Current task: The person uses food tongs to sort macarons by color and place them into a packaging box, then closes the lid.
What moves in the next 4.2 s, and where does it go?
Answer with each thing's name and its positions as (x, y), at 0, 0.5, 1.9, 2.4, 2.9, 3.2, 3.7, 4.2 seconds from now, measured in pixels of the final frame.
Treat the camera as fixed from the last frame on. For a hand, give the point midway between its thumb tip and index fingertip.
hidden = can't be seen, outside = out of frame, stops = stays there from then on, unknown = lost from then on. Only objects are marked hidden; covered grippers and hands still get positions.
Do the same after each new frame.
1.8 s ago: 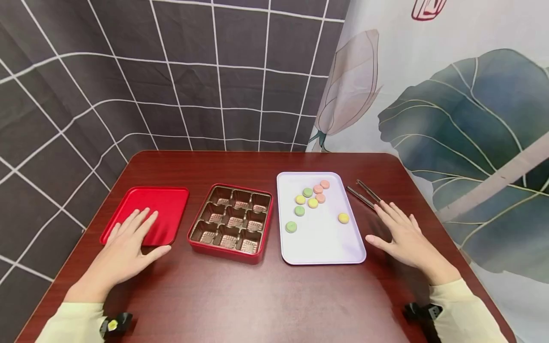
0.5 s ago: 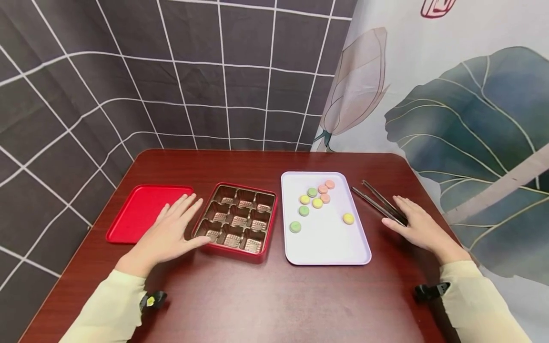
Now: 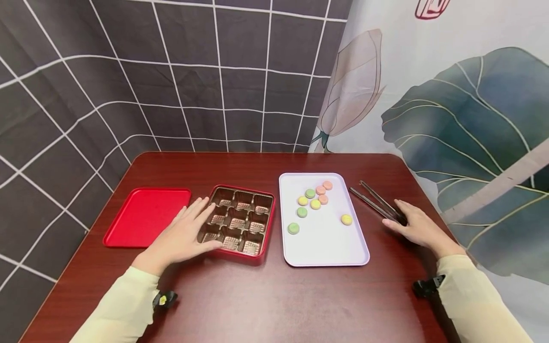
red compartment box: (237, 223) (239, 222) hidden (239, 216) (243, 208) (246, 205) stops
metal food tongs: (377, 205) (378, 205) (383, 204) (381, 202) (373, 192) (357, 191) (348, 191) (356, 194)
right hand: (395, 213) (395, 215) (405, 216) (402, 214) (395, 206) (380, 204) (373, 203) (381, 206)

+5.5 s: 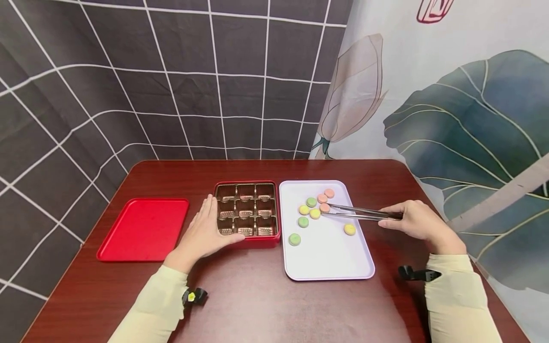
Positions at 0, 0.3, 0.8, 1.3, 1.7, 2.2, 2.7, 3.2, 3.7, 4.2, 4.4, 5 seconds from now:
metal food tongs: (362, 213) (362, 213) (362, 212) (362, 210) (358, 206) (349, 200) (333, 196) (317, 191) (303, 190) (296, 190) (294, 189) (291, 188)
pink macaron: (324, 208) (324, 208) (324, 206) (324, 203) (319, 197) (309, 194) (293, 191) (277, 190) (265, 192) (261, 195) stops
right hand: (385, 222) (384, 221) (386, 220) (386, 219) (379, 214) (370, 208) (355, 202) (339, 196) (322, 193) (315, 191) (313, 190) (309, 189)

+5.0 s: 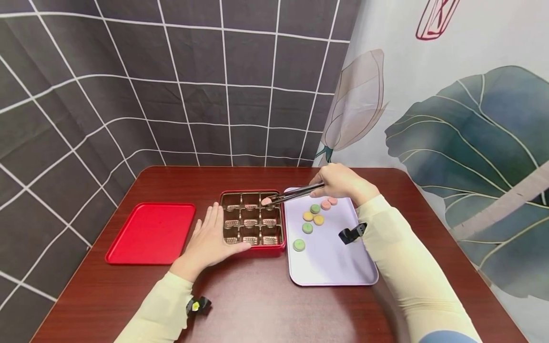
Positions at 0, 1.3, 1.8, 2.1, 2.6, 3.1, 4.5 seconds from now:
metal food tongs: (296, 193) (291, 193) (292, 192) (293, 193) (302, 192) (321, 192) (373, 209)
right hand: (314, 194) (309, 192) (310, 191) (312, 191) (322, 193) (343, 198) (394, 218)

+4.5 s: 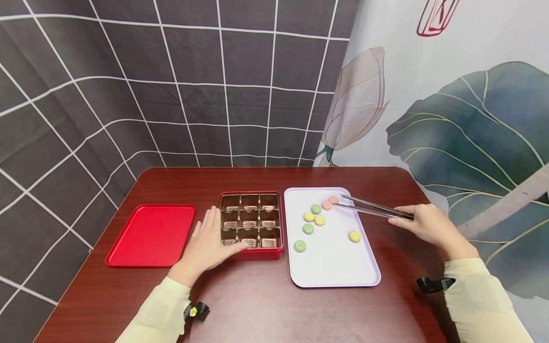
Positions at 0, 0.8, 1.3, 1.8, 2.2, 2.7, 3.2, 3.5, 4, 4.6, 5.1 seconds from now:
metal food tongs: (374, 209) (370, 209) (369, 209) (369, 208) (369, 208) (370, 206) (363, 205) (356, 206) (344, 209) (325, 215) (315, 220)
pink macaron: (334, 200) (334, 200) (334, 200) (334, 200) (334, 199) (335, 196) (325, 195) (317, 197) (304, 202) (284, 211) (276, 219)
right hand: (396, 218) (391, 218) (390, 219) (390, 218) (390, 218) (391, 216) (382, 216) (377, 217) (366, 219) (349, 224) (338, 227)

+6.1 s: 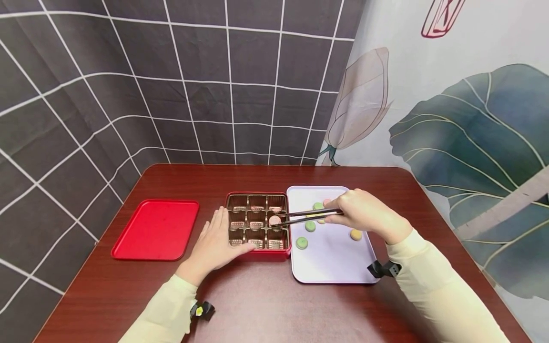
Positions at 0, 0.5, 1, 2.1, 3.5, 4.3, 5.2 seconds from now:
metal food tongs: (309, 215) (304, 214) (303, 213) (312, 217) (351, 197) (372, 203) (367, 210)
right hand: (330, 221) (327, 219) (326, 220) (338, 218) (373, 207) (394, 212) (389, 217)

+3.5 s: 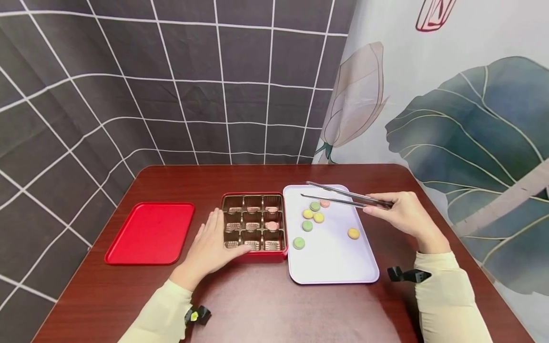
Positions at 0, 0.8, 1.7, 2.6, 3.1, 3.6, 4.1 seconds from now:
metal food tongs: (347, 196) (369, 201) (364, 209) (362, 208) (363, 207) stops
right hand: (370, 206) (391, 210) (387, 215) (384, 217) (384, 217) (385, 215) (384, 211)

